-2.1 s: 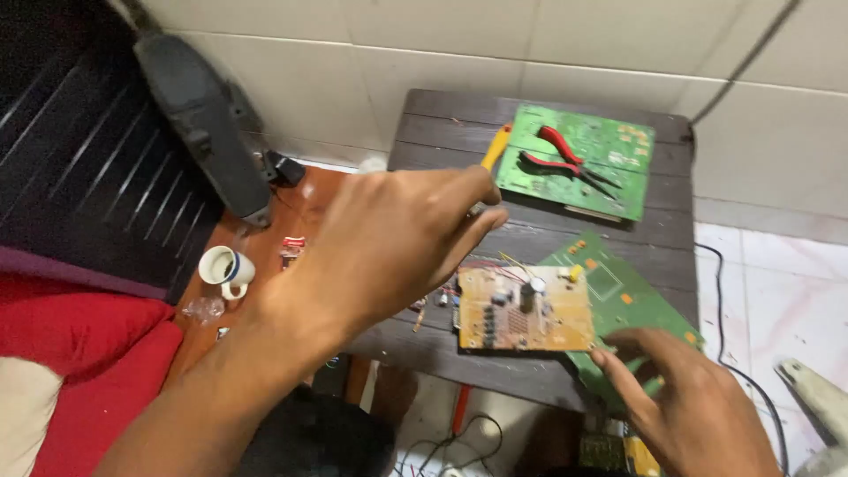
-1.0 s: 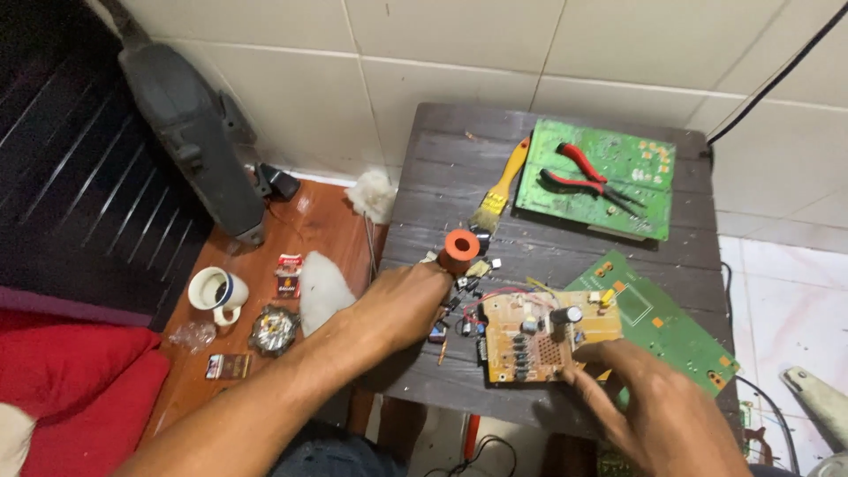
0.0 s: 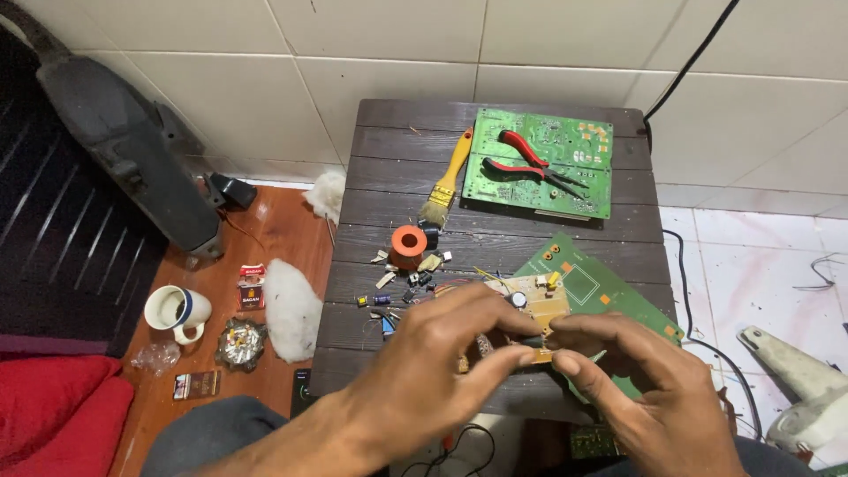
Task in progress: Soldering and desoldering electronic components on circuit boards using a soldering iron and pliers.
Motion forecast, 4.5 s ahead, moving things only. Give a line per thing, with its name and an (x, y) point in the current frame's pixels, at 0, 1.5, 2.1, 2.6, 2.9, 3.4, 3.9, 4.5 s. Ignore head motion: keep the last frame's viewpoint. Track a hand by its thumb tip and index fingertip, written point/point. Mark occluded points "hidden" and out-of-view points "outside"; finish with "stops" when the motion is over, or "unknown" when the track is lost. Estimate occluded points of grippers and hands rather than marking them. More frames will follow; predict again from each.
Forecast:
small black capacitor: (533, 342) (533, 353) (530, 356) (529, 369) (528, 371) (527, 377) (531, 374) (527, 359)
left hand: (533, 355)/(537, 330) (529, 358)/(536, 341) (517, 357)/(533, 355) (521, 369)/(533, 371) (519, 370)/(533, 371) (519, 377)/(530, 374) (516, 371)/(537, 375) (521, 357)/(531, 358)
right hand: (561, 360)/(555, 334) (547, 361)/(544, 351) (545, 366)/(542, 349) (536, 386)/(541, 366) (534, 386)/(544, 371) (535, 390)/(542, 380) (543, 387)/(548, 378) (540, 371)/(558, 359)

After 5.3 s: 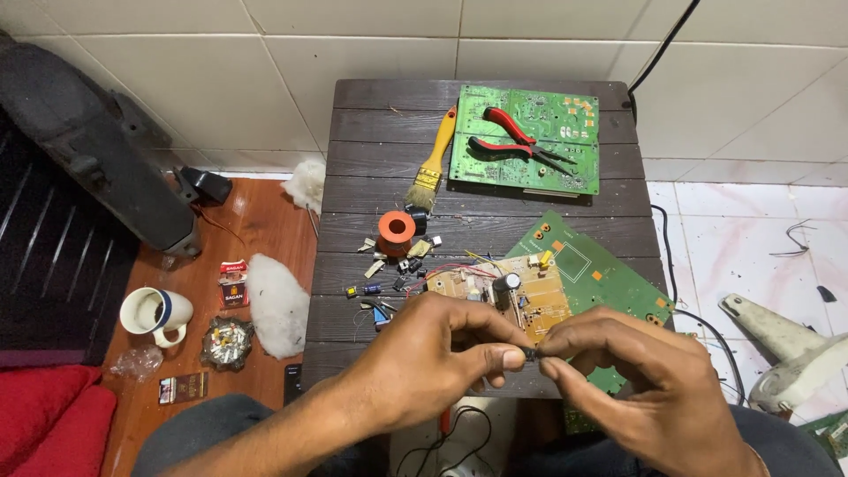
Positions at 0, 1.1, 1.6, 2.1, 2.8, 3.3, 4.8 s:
red-handled needle-nose pliers: (530, 148) (530, 148) (530, 148) (530, 148) (530, 148) (528, 148) (552, 374)
small black capacitor: (531, 354) (541, 391) (545, 362) (541, 352) (540, 326) (604, 269) (578, 291)
left hand: (521, 356)/(534, 353) (538, 382)/(546, 386) (538, 359)/(545, 358) (535, 352)/(545, 346) (538, 333)/(539, 319) (500, 155)/(526, 107) (552, 405)/(590, 413)
right hand: (544, 370)/(541, 353) (548, 401)/(561, 395) (556, 371)/(563, 364) (552, 375)/(560, 358) (541, 348)/(544, 324) (604, 278)/(599, 264) (574, 303)/(581, 280)

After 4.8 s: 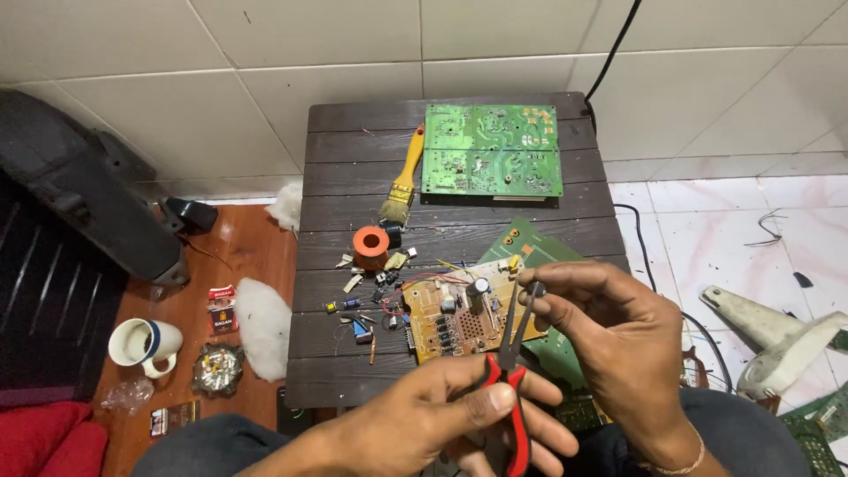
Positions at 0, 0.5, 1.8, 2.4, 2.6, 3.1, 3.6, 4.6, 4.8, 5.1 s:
red-handled needle-nose pliers: (506, 367) (512, 368) (508, 366) (499, 365) (497, 364) (486, 349) (483, 355) (503, 374) (507, 380) (510, 386)
small black capacitor: (535, 289) (534, 295) (531, 300) (526, 311) (526, 311) (533, 295) (537, 296) (551, 310) (552, 313) (558, 317)
left hand: (510, 397)/(553, 405) (517, 398)/(562, 418) (515, 397)/(552, 421) (520, 384)/(524, 417) (519, 384)/(518, 417) (516, 367)/(512, 401) (508, 372)/(510, 399) (524, 395)/(534, 435) (524, 400)/(534, 445) (527, 410)/(535, 453)
right hand: (533, 301)/(538, 279) (535, 304)/(537, 284) (531, 309)/(533, 291) (529, 311)/(527, 298) (527, 313)/(530, 300) (533, 309)/(537, 288) (538, 305)/(543, 288) (551, 324)/(559, 306) (552, 327)/(563, 308) (556, 334)/(569, 317)

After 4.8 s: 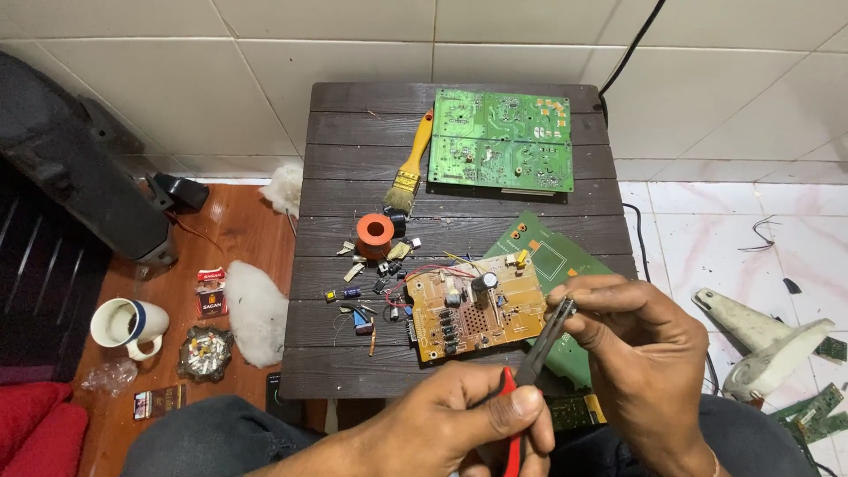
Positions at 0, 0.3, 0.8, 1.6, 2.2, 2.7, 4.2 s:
red-handled needle-nose pliers: (526, 375) (531, 382) (531, 378) (529, 383) (514, 365) (460, 298) (454, 314)
small black capacitor: (567, 307) (574, 312) (578, 318) (584, 317) (572, 297) (538, 291) (509, 321)
left hand: (537, 396)/(545, 441) (541, 405)/(546, 449) (546, 404)/(551, 446) (535, 417)/(549, 448) (530, 385)/(516, 407) (467, 321)/(446, 318) (438, 341)/(428, 330)
right hand: (566, 321)/(579, 303) (571, 329)/(586, 312) (576, 331)/(594, 325) (583, 333)/(600, 318) (572, 310)/(586, 294) (544, 302)/(538, 289) (526, 334)/(510, 319)

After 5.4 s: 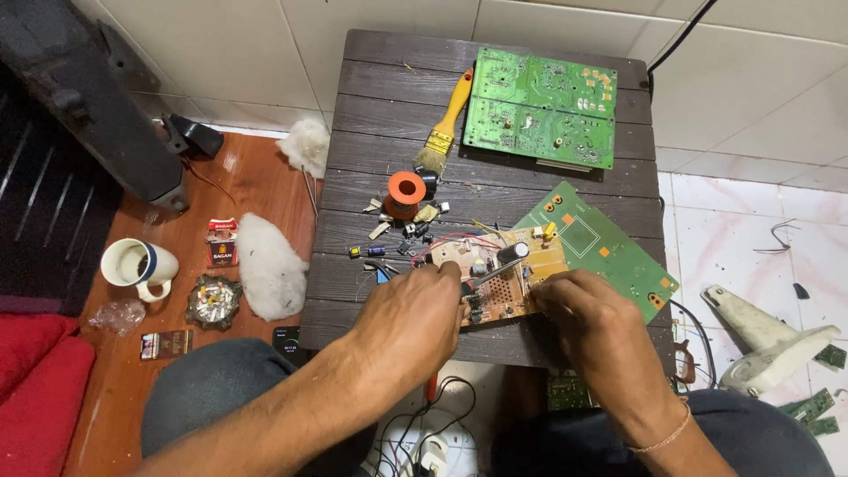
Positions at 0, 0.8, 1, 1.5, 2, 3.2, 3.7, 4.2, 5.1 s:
red-handled needle-nose pliers: (470, 284) (456, 268) (446, 267) (437, 272) (437, 275) (403, 258) (390, 251) (398, 255) (409, 272)
tan circuit board with green underside: (500, 278) (502, 278) (504, 277) (504, 276) (501, 279) (486, 245) (522, 208) (552, 248) (543, 256)
left hand: (435, 308)/(444, 298) (427, 296)/(431, 295) (432, 296)/(416, 291) (413, 297)/(409, 282) (415, 303)/(408, 282) (399, 284)/(376, 273) (395, 270)/(370, 271) (400, 275)/(375, 275) (449, 305)/(446, 283)
right hand: (541, 307)/(534, 297) (544, 309)/(542, 287) (547, 311)/(543, 282) (539, 321)/(537, 291) (554, 327)/(533, 289) (553, 274)/(534, 240) (574, 209)/(577, 196) (598, 242)/(590, 243) (579, 264)/(598, 288)

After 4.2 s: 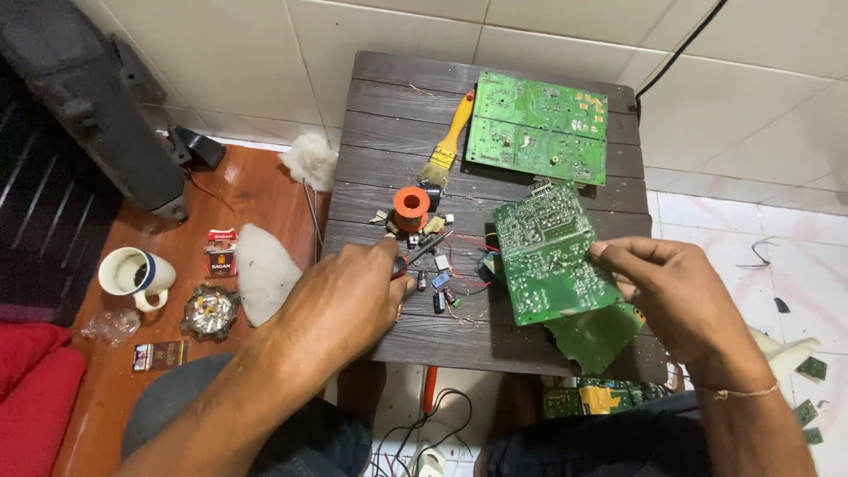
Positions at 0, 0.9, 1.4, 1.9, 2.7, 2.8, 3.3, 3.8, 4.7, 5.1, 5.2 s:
red-handled needle-nose pliers: (407, 261) (416, 278) (421, 287) hidden hidden hidden hidden hidden hidden hidden hidden
tan circuit board with green underside: (554, 254) (539, 262) (535, 260) (538, 256) (550, 247) (550, 247) (548, 240) (536, 243) (536, 248) stops
left hand: (409, 280)/(383, 280) (452, 311)/(449, 291) (507, 297)/(522, 261) (534, 286)/(537, 280) (530, 258)/(537, 246) (524, 253)/(535, 243) (519, 245)/(527, 236) (518, 252)/(530, 240) (517, 258)/(534, 248) stops
right hand: (595, 250)/(587, 252) (576, 272)/(595, 294) (578, 278)/(561, 284) (584, 272)/(563, 278) (591, 293)/(569, 270) (594, 286)/(582, 279) (581, 293)/(563, 259) (561, 273)/(562, 249) (556, 264)/(558, 257) stops

